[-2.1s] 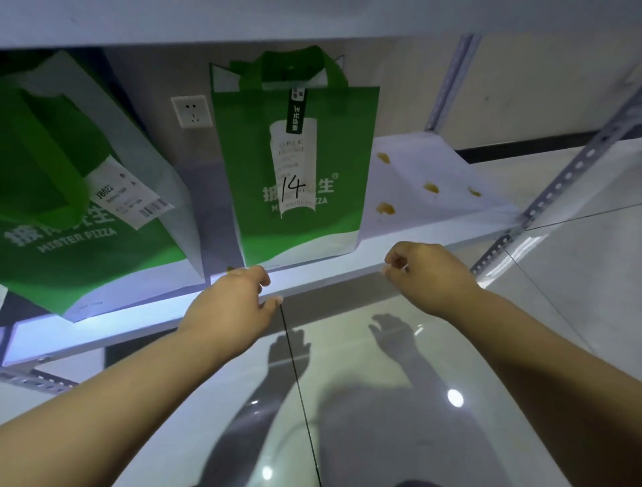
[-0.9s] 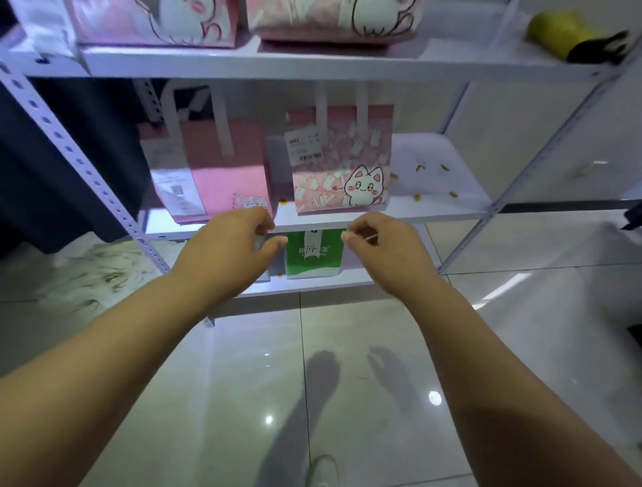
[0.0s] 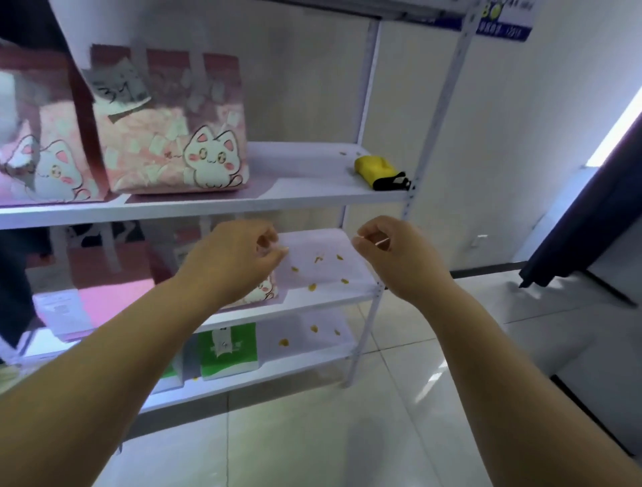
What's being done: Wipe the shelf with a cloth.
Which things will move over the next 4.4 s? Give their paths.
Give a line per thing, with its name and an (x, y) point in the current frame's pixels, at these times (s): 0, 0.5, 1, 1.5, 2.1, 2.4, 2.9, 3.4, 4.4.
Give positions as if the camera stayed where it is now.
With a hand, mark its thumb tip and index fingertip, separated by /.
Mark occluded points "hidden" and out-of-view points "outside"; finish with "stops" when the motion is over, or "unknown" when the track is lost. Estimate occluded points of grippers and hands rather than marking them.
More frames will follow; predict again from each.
yellow cloth with black trim: (379, 173) (379, 173) (371, 167) (373, 171) (391, 141) (420, 111) (462, 4) outside outside
left hand: (288, 246)/(278, 242) (336, 196)/(328, 194) (337, 172)/(330, 168) (335, 181)/(328, 188) (351, 165)/(343, 161) (371, 132)/(362, 125) (397, 26)/(392, 13) outside outside
right hand: (355, 236)/(356, 235) (385, 196)/(391, 183) (363, 173)/(377, 158) (374, 176)/(375, 168) (396, 146)/(393, 125) (423, 124)/(425, 97) (459, 24)/outside outside outside

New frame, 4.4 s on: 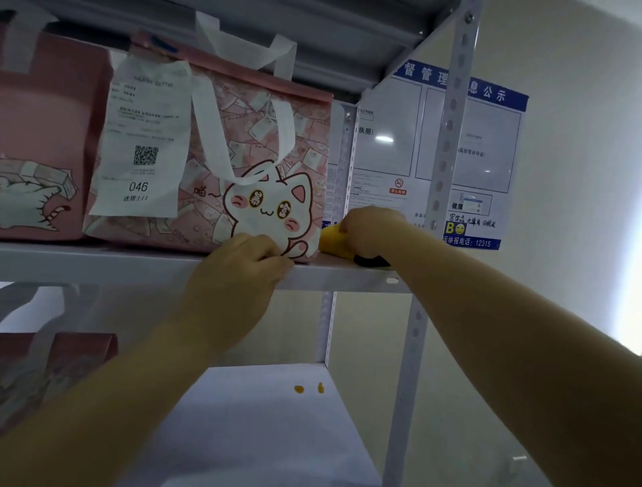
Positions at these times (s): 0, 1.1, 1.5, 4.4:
yellow cloth with black trim: (343, 244) (341, 245) (334, 242) (330, 230)
pink cat bag with receipt 046: (213, 153) (214, 154) (195, 154) (195, 157)
left hand: (274, 275)/(281, 265) (290, 248)/(325, 244) (276, 243)/(304, 234) unknown
right hand: (350, 243)/(347, 234) (346, 242)/(344, 232) (343, 245)/(346, 236) (343, 245)/(321, 238)

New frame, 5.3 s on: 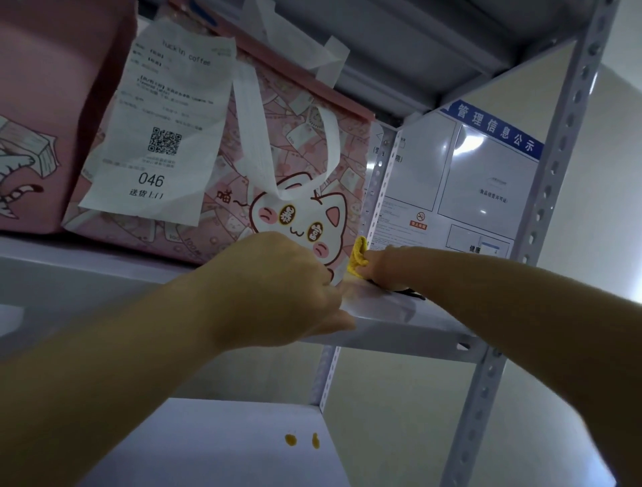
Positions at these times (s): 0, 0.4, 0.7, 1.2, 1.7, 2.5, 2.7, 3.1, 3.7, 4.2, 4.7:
yellow cloth with black trim: (359, 264) (358, 265) (362, 264) (387, 280) (437, 315) outside (332, 458) (325, 428) outside outside (329, 450)

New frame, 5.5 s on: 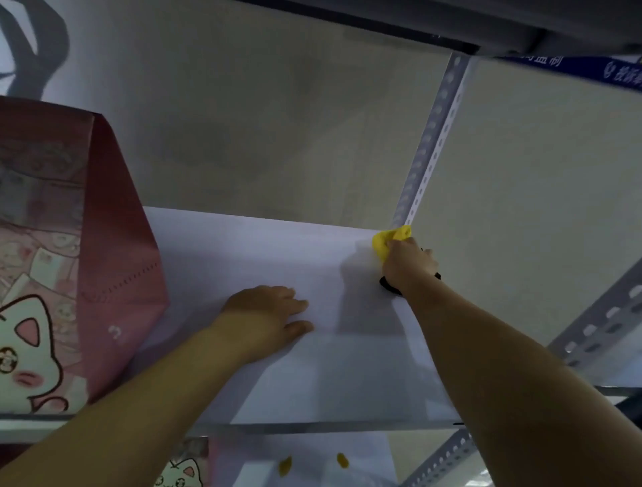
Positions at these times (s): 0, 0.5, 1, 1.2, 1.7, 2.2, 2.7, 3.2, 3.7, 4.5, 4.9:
yellow cloth with black trim: (390, 246) (386, 264) (373, 313) (374, 328) (360, 326) (378, 333) stops
pink cat bag with label 39: (65, 256) (65, 256) (65, 256) (65, 256) (65, 256) (65, 256) (50, 240) (148, 212) (248, 207) (229, 208) (229, 208)
left hand: (311, 321)/(308, 300) (306, 323)/(291, 316) (270, 374)/(267, 363) (258, 392)/(259, 383) (236, 410)/(237, 405) outside/(91, 454) outside outside (143, 241)/(138, 192) outside/(4, 232) outside
right hand: (391, 260)/(402, 244) (389, 271)/(391, 257) (383, 329)/(367, 300) (372, 346)/(360, 318) (363, 343)/(360, 316) (178, 381)/(190, 348) (36, 332)/(63, 312) (205, 273)/(198, 273) (309, 244)/(310, 244) (189, 231)/(190, 225) outside

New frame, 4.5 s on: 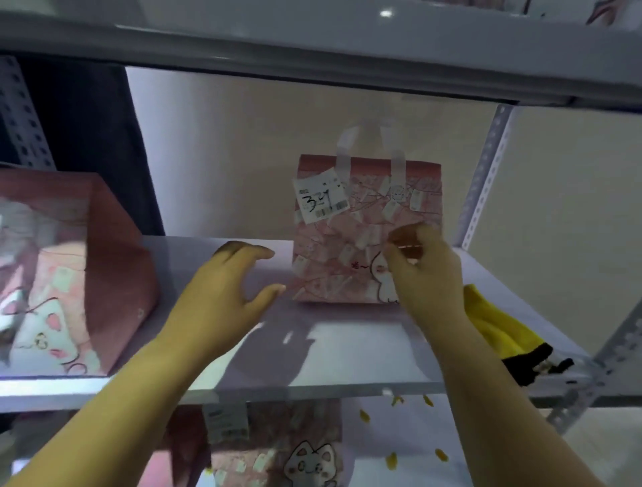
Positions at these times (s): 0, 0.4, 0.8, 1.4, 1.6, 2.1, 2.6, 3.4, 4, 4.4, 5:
yellow cloth with black trim: (505, 334) (505, 334) (505, 334) (505, 334) (505, 334) (505, 334) (505, 334) (505, 334) (464, 318) (467, 353) (271, 369)
pink cat bag with long receipt: (65, 273) (65, 273) (65, 273) (109, 257) (146, 239) (189, 237) (173, 238) stops
left hand: (281, 284)/(273, 250) (51, 333)/(63, 301) outside outside outside (90, 278)/(82, 227) (63, 302)/(63, 266) (297, 363)/(293, 347) (394, 374)/(386, 362) (348, 397)/(340, 384) (81, 460)/(80, 444)
right hand: (385, 241)/(389, 237) (191, 298)/(188, 308) (58, 323)/(120, 281) (124, 293)/(120, 293) (174, 278)/(171, 274) (235, 268)/(235, 262) (218, 270)/(225, 262) (394, 329)/(396, 336) (478, 337)/(468, 307) (465, 367)/(481, 353) (247, 388)/(249, 346)

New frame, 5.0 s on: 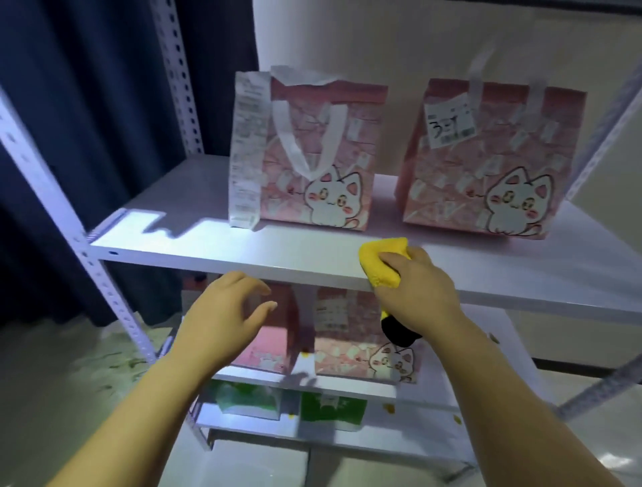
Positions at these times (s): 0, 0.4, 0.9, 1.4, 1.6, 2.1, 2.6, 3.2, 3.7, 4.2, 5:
yellow cloth with black trim: (386, 273) (284, 264) (261, 272) (373, 332) (447, 379) (537, 435) (491, 399) (436, 362) (452, 372) (499, 377) (505, 346)
left hand: (275, 301)/(269, 293) (193, 297)/(190, 287) (161, 298)/(159, 288) (306, 373)/(300, 361) (410, 432)/(402, 419) (493, 465)/(485, 451) (449, 409)/(443, 390) (435, 417)/(437, 408) (433, 408)/(434, 403) (422, 422)/(431, 408) (438, 397)/(437, 395)
right hand: (379, 278)/(376, 250) (263, 276)/(262, 240) (236, 282)/(226, 249) (384, 357)/(373, 318) (480, 410)/(464, 370) (574, 452)/(559, 416) (509, 407)/(507, 383) (454, 379)/(444, 359) (470, 389)/(456, 368) (506, 387)/(503, 367) (514, 367)/(507, 344)

